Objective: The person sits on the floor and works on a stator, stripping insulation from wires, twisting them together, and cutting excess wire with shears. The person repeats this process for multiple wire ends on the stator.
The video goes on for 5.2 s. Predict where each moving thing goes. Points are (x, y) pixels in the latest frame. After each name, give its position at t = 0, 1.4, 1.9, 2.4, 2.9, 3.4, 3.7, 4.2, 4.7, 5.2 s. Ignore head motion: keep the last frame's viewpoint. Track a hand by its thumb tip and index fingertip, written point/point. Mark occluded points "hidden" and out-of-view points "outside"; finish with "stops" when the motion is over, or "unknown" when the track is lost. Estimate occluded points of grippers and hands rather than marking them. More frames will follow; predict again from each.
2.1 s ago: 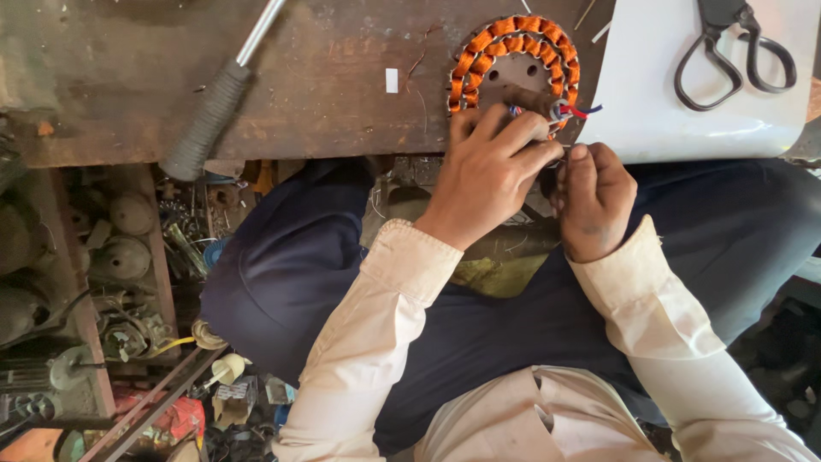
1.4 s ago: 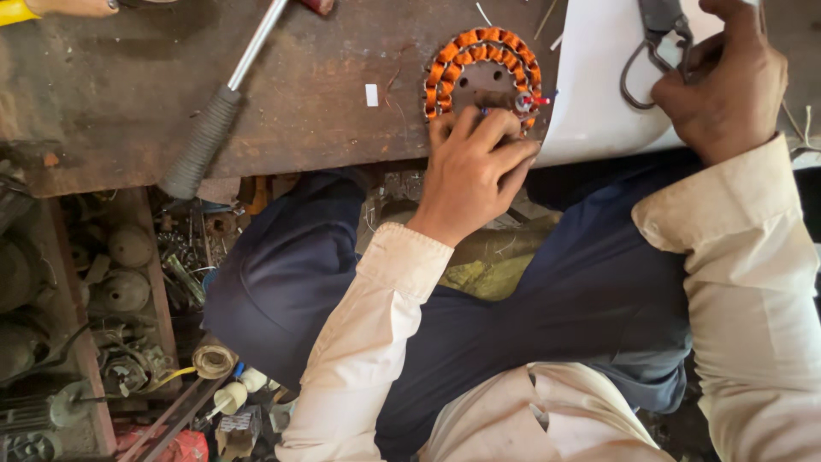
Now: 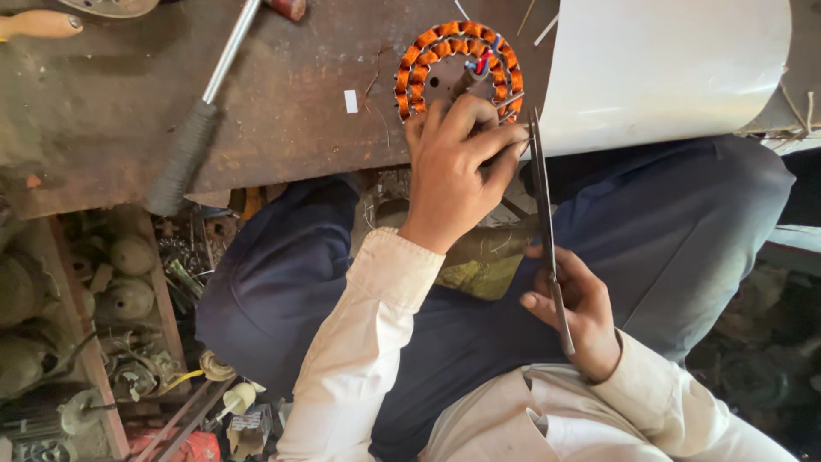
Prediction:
copper-wound stator with lead wires: (459, 81) (450, 105) (445, 106) (449, 109) (446, 95) (446, 92) (453, 88) (454, 89) (447, 84) (449, 83)
large black shears: (549, 244) (603, 14) stops
left hand: (519, 148)/(519, 138) (483, 84)/(481, 59) (490, 77)/(485, 51) (488, 75)/(483, 57) (479, 131)/(488, 74) (469, 114)/(477, 61) (483, 72)/(489, 43) (459, 56)/(465, 42) (474, 85)/(469, 38) (467, 68)/(468, 37)
right hand: (522, 303)/(528, 252) (498, 172)/(500, 153) (472, 124)/(477, 110) (483, 120)/(499, 117) (507, 119)/(504, 107) (506, 123)/(512, 101) (471, 136)/(474, 123) (494, 94)/(503, 61) (497, 57)/(506, 50) (517, 49)/(529, 42)

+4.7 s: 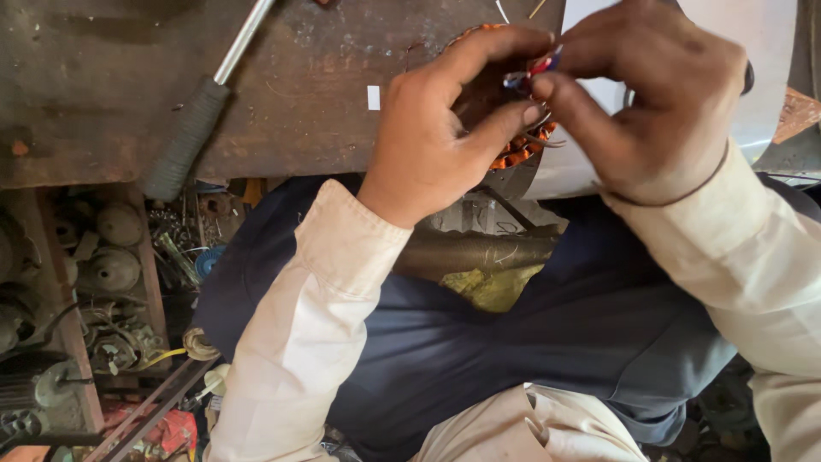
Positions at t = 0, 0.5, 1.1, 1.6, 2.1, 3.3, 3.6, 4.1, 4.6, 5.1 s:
copper-wound stator with lead wires: (498, 98) (496, 96) (507, 99) (506, 102) (510, 100) (506, 103) (503, 106) (512, 104) (515, 105) (506, 101)
left hand: (525, 102)/(529, 53) (518, 82)/(525, 51) (525, 65)/(522, 44) (506, 64)/(521, 44) (541, 61)/(533, 52) (509, 82)/(497, 39) (525, 88)/(508, 66) (534, 60)/(502, 57) (517, 34)/(487, 30) (501, 64)/outside
right hand: (555, 76)/(567, 71) (576, 69)/(590, 64) (570, 70)/(592, 35) (567, 60)/(572, 57) (526, 81)/(547, 55) (522, 91)/(555, 62) (520, 97)/(545, 70) (527, 90)/(551, 70) (531, 90)/(556, 70) (538, 75)/(554, 63)

